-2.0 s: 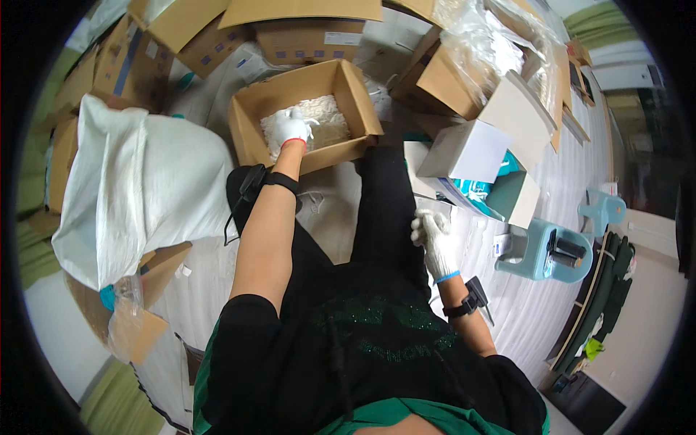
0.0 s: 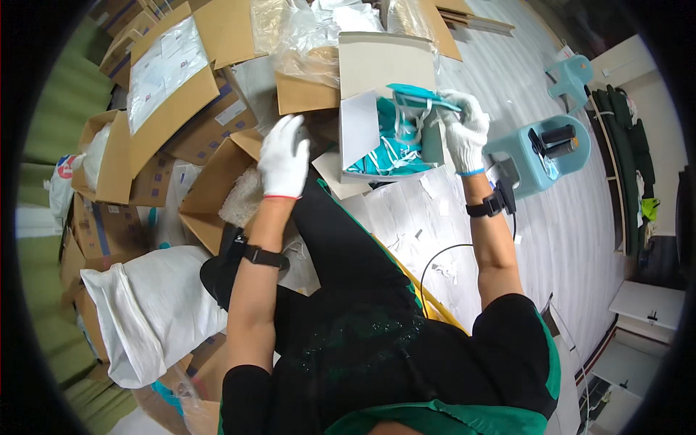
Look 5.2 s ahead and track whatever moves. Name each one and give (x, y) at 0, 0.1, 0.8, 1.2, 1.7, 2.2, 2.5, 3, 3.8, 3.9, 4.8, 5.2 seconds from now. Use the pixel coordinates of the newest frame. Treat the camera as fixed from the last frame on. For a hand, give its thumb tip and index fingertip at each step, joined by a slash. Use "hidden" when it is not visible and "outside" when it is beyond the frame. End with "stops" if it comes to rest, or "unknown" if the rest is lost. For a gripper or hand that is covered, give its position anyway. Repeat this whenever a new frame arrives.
teal face masks with white straps: (419, 98) (413, 96) (315, 132) (306, 145) (293, 155) (312, 149) (314, 162) (281, 149) (286, 156) (293, 157) (293, 156) (263, 176)
teal face mask with white straps: hidden hidden (382, 136) (387, 148) (354, 159) hidden hidden hidden hidden hidden hidden hidden
left hand: (298, 146)/(292, 123) (321, 134)/(318, 109) (298, 129)/(291, 122) (288, 139)/(285, 130) (278, 144)/(272, 138) (301, 159)/(305, 142) (308, 172)/(295, 151) (287, 160)/(287, 159) (255, 146)/(273, 141) (265, 140)/(279, 138) (277, 182)/(280, 175) (259, 186)/(278, 186)
right hand: (446, 106)/(446, 99) (443, 109)/(444, 102) (402, 115)/(401, 102) (399, 119)/(387, 111) (349, 123)/(349, 116) (299, 164)/(308, 131) (332, 165)/(315, 141) (318, 139)/(298, 138) (267, 185)/(268, 161) (271, 186)/(273, 161) (277, 186)/(286, 168) (278, 206)/(277, 172)

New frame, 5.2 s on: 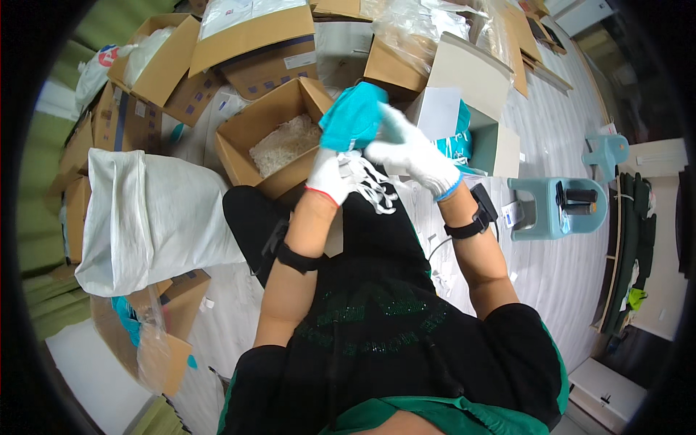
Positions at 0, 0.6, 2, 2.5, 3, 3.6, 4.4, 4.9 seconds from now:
teal face masks with white straps: (352, 116) (349, 152) hidden hidden hidden hidden hidden hidden
bundle of white elastic straps: hidden hidden (255, 185) (261, 171) (295, 170) (291, 170) (306, 191) (248, 177)
left hand: (345, 123)/(361, 131) (332, 120)/(343, 123) (222, 147)/(254, 150) (213, 145)/(230, 143) (302, 164)/(300, 168) (287, 154)/(291, 166) (298, 172)/(295, 176) (241, 165)/(242, 175)
right hand: (369, 144)/(370, 117) (340, 181)/(346, 182) (264, 145)/(254, 155) (297, 159)/(276, 153) (296, 164)/(290, 159) (297, 164)/(292, 166) (324, 206)/(328, 218) (342, 208)/(335, 211)

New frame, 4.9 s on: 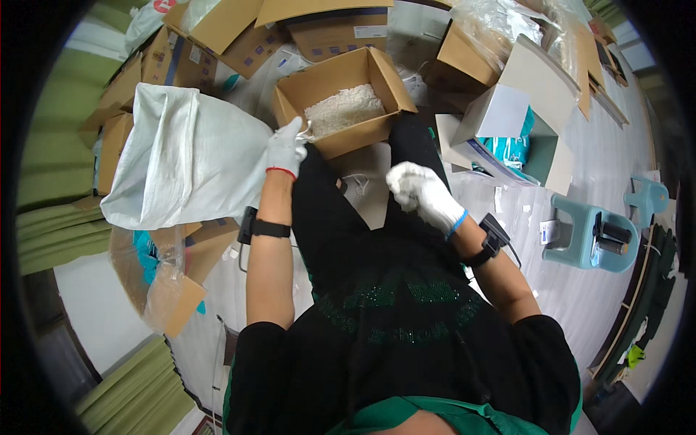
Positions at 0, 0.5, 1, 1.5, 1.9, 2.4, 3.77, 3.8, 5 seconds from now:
bundle of white elastic straps: (303, 134) (339, 140) (348, 138) (297, 140) (328, 143) (358, 144) (367, 101) (376, 102) hidden
left hand: (298, 120)/(298, 131) (326, 122)/(333, 135) (347, 132)/(346, 139) (293, 125)/(296, 129) (318, 122)/(321, 144) (357, 131)/(363, 137) (359, 89)/(365, 99) (365, 88)/(372, 100) (384, 105)/(381, 84)
right hand: (398, 182)/(390, 183) (358, 142)/(358, 137) (360, 163)/(361, 174) (395, 198)/(391, 200) (364, 141)/(361, 142) (360, 162)/(369, 154) (416, 139)/(413, 130) (418, 140)/(416, 130) (520, 152)/(518, 145)

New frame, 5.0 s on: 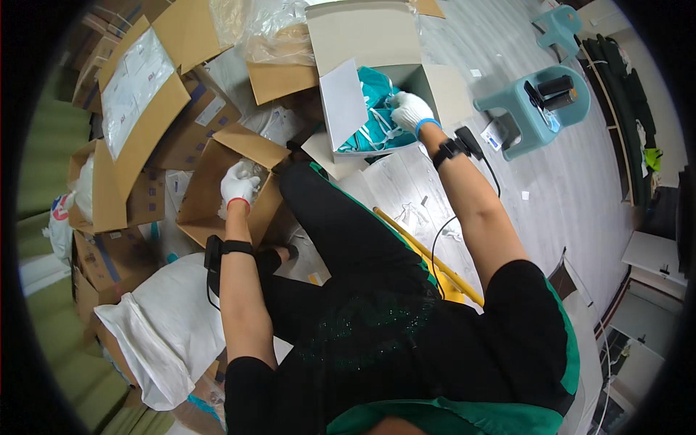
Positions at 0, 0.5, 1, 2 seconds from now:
teal face mask with white straps: hidden (374, 91) (385, 82) (263, 115)
left hand: (256, 179)/(242, 162) (253, 188)/(248, 180) (304, 140)/(299, 134) (254, 134)/(252, 132)
right hand: (398, 113)/(393, 106) (370, 100)/(373, 98) (423, 99)/(420, 91) (407, 95)/(399, 85)

